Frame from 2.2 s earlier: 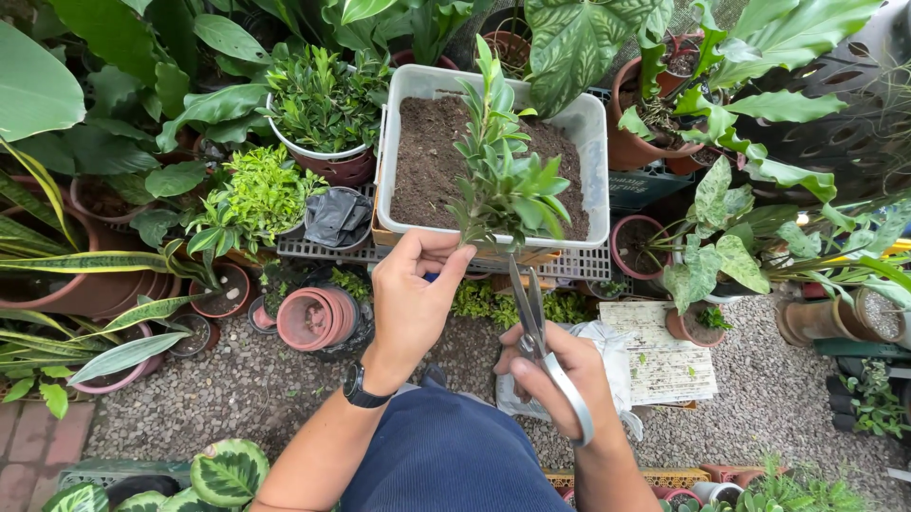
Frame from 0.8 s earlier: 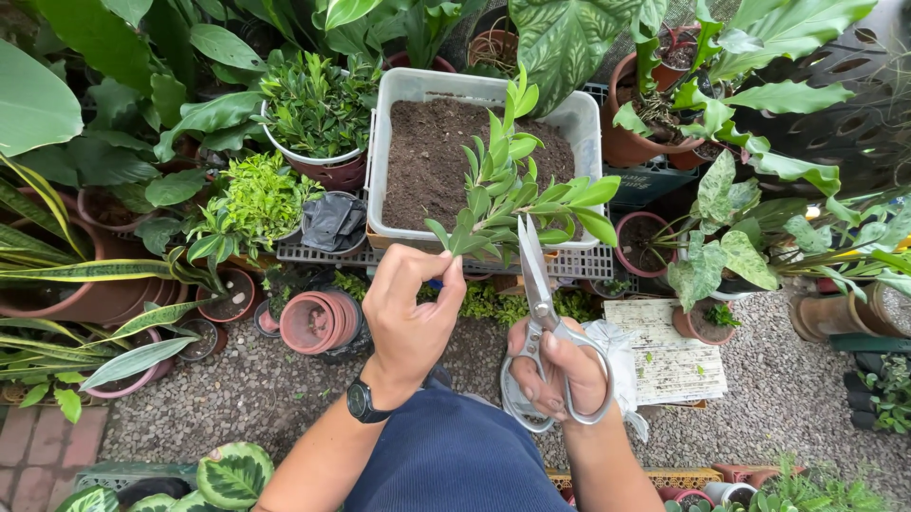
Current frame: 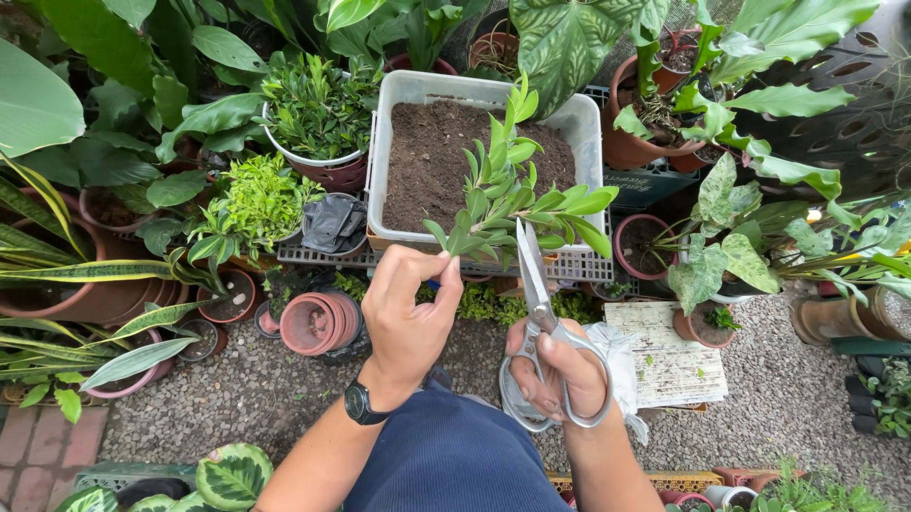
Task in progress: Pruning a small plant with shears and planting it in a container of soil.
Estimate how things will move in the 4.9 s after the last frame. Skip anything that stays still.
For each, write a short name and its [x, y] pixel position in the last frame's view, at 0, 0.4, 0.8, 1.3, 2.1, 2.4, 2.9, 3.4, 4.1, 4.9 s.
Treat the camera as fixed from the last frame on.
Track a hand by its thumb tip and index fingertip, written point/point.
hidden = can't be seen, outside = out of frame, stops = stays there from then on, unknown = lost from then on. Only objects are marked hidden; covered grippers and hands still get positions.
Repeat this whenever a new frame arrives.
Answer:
silver metal shears: [544, 324] [541, 326] [538, 326] [535, 326] [535, 327] [539, 327] [540, 342] [540, 336] [555, 344] [547, 340]
leafy green plant cutting: [508, 188] [507, 189] [505, 189] [505, 191] [500, 191] [515, 188] [518, 192] [516, 212] [502, 204] [508, 205]
left hand: [455, 263]/[443, 260] [452, 262]/[440, 260] [450, 261]/[437, 261] [448, 261]/[437, 260] [445, 261]/[435, 260] [445, 270]/[439, 264] [439, 273]/[430, 274] [457, 278]/[447, 273] [442, 268]/[429, 268] [448, 275]/[436, 274]
right hand: [552, 337]/[515, 349] [546, 336]/[512, 348] [545, 335]/[510, 349] [535, 337]/[506, 345] [537, 334]/[506, 346] [546, 340]/[511, 349] [561, 359]/[517, 371] [514, 339]/[512, 332] [569, 357]/[528, 365] [569, 345]/[518, 361]

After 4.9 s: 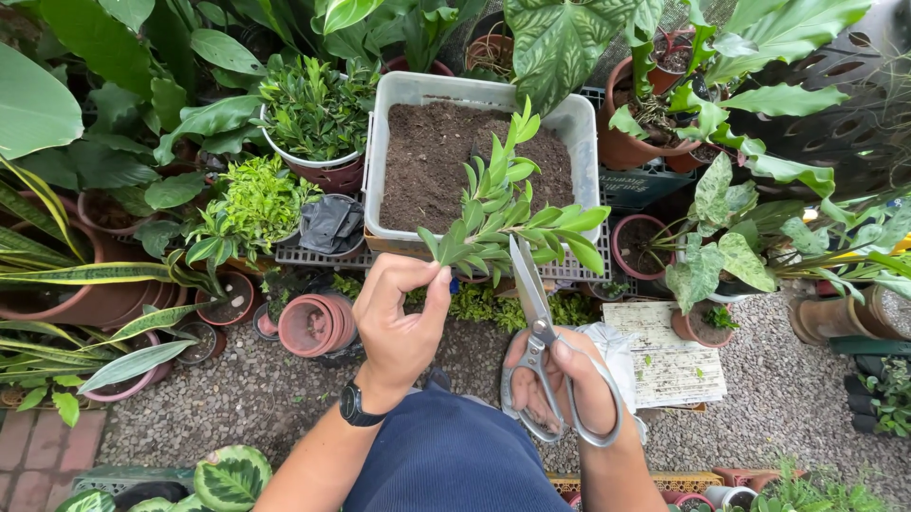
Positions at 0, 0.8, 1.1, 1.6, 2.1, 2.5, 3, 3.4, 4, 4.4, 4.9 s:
silver metal shears: [544, 338] [540, 338] [543, 364] [555, 342] [562, 274] [577, 282] [573, 279] [595, 280] [612, 285] [592, 291] [596, 306]
leafy green plant cutting: [504, 203] [515, 206] [506, 191] [488, 203] [525, 232] [525, 232] [526, 238] [511, 223] [437, 186] [475, 235] [495, 240]
left hand: [445, 273]/[432, 272] [450, 276]/[439, 273] [440, 265]/[431, 260] [442, 271]/[439, 267] [467, 298]/[464, 294] [465, 298]/[462, 294] [474, 309]/[472, 304] [443, 286]/[440, 282] [416, 261]/[418, 243] [457, 288]/[465, 272] [479, 294]/[484, 277]
right hand: [566, 343]/[516, 360] [555, 341]/[515, 369] [573, 383]/[516, 387] [534, 357]/[521, 337] [514, 268]/[556, 241] [528, 271]/[578, 248] [528, 274]/[567, 249] [557, 273]/[589, 248] [572, 283]/[595, 263] [554, 294]/[571, 271] [560, 307]/[576, 282]

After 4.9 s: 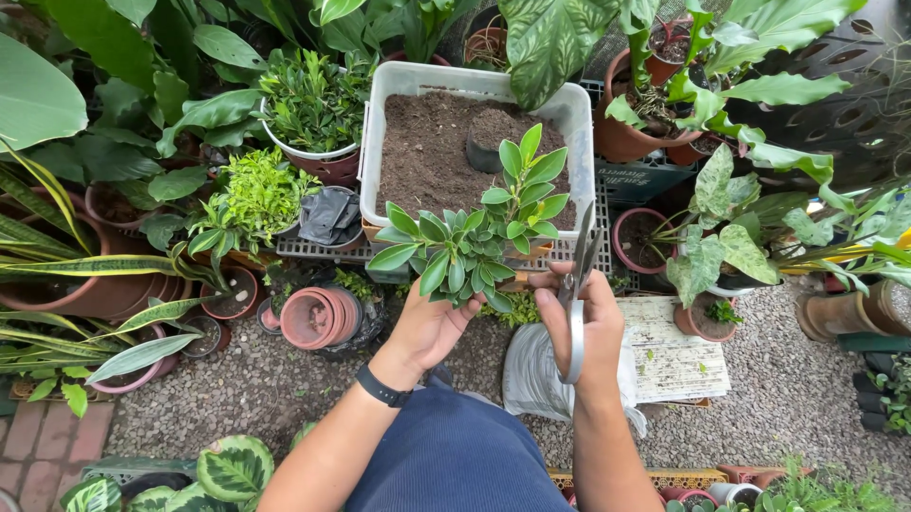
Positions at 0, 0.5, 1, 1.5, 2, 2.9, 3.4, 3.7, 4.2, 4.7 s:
silver metal shears: [575, 292] [602, 298] [574, 343] [560, 289] [534, 254] [516, 232] [517, 237] [518, 240] [513, 251] [516, 249]
leafy green plant cutting: [477, 228] [520, 211] [492, 191] [462, 157] [450, 128] [441, 94] [445, 97] [442, 107] [443, 111] [442, 96]
left hand: [461, 282]/[467, 265] [482, 280]/[481, 277] [452, 267]/[450, 263] [414, 229]/[410, 225] [401, 200]/[399, 194] [394, 159]/[389, 154] [396, 164]/[391, 159] [404, 174]/[399, 170] [401, 179]/[397, 166] [398, 168]/[394, 161]
right hand: [540, 294]/[556, 268] [570, 304]/[584, 279] [542, 342]/[551, 306] [547, 311]/[563, 267] [561, 302]/[546, 231] [501, 256]/[502, 255] [503, 258]/[508, 267] [501, 259]/[508, 272] [500, 273]/[507, 285] [505, 272]/[505, 275]

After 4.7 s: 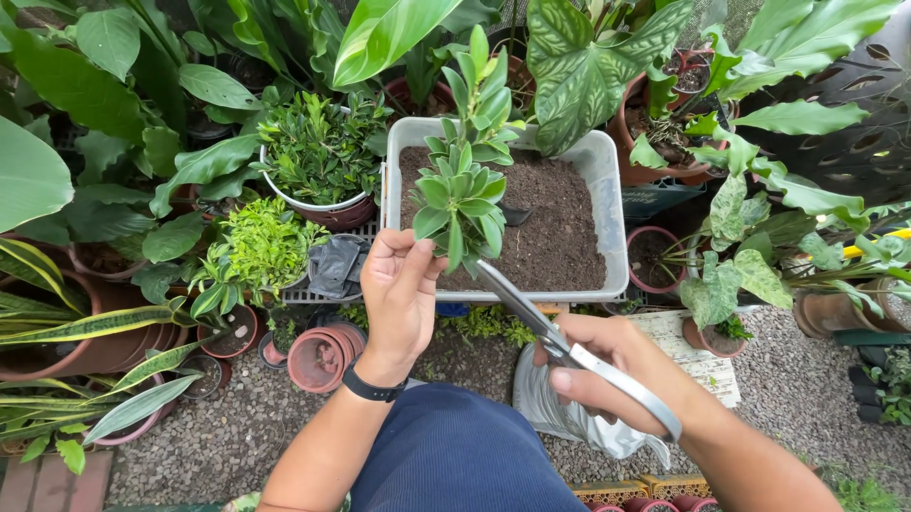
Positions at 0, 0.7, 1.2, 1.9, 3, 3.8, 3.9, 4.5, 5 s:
silver metal shears: [561, 346] [553, 328] [551, 321] [547, 347] [515, 307] [551, 375] [568, 372] [582, 373] [578, 314]
leafy green plant cutting: [467, 168] [460, 166] [468, 172] [419, 154] [420, 267] [437, 305] [442, 305] [451, 312] [325, 234]
left hand: [421, 246]/[416, 238] [413, 244]/[405, 236] [417, 249]/[410, 242] [422, 247]/[422, 230] [373, 306]/[376, 282] [364, 300]/[361, 287] [363, 300]/[360, 288] [367, 301]/[362, 291] [296, 300]/[290, 282]
right hand: [553, 377]/[548, 369] [538, 348]/[557, 377] [537, 339]/[560, 370] [536, 382]/[551, 378] [508, 336]/[487, 294] [530, 404]/[530, 350] [601, 398]/[556, 336] [626, 409]/[583, 334] [610, 343]/[576, 285]

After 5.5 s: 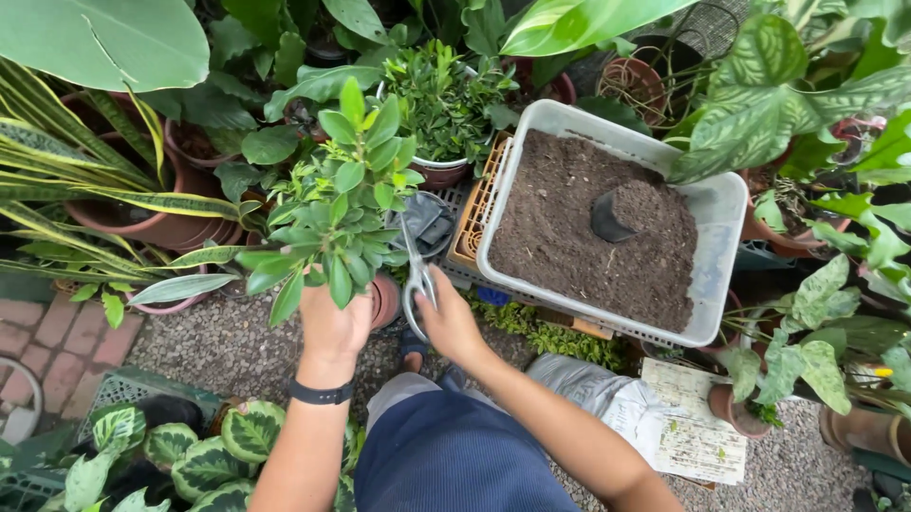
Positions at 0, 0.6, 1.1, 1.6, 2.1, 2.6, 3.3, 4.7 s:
silver metal shears: [417, 273] [433, 236] [426, 230] stops
leafy green plant cutting: [339, 202] [388, 189] [489, 190] [620, 252] [712, 262] [717, 244] [690, 229] [655, 199]
left hand: [340, 258]/[334, 237] [402, 247]/[405, 234] [458, 247]/[462, 235] [559, 293]/[559, 287] outside [694, 305]/[693, 281] [693, 237]/[706, 214] [620, 231]/[635, 201]
right hand: [420, 296]/[431, 264] [406, 230]/[404, 223] [484, 256]/[487, 232] [574, 297]/[583, 282] [654, 294]/[660, 285] [678, 285]/[681, 270] [662, 261]/[687, 237] [655, 220]/[667, 198]

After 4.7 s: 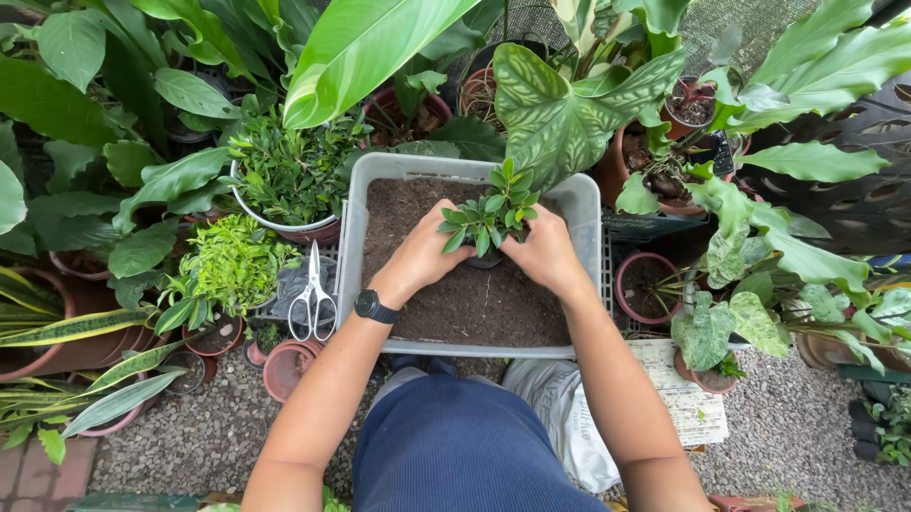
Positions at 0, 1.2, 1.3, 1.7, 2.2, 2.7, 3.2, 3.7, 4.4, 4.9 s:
left hand: [471, 253]/[474, 220] [470, 247]/[482, 220] [470, 249]/[482, 219] [471, 242]/[479, 226] [471, 250]/[474, 237] [461, 242]/[471, 212] [467, 234]/[477, 219] stops
right hand: [498, 234]/[503, 209] [513, 229]/[509, 215] [508, 226]/[506, 215] [503, 223]/[510, 212] [503, 232]/[508, 218] [525, 249]/[519, 219] [503, 249]/[498, 213] [503, 250]/[496, 222] [504, 250]/[502, 225] [513, 250]/[506, 234]

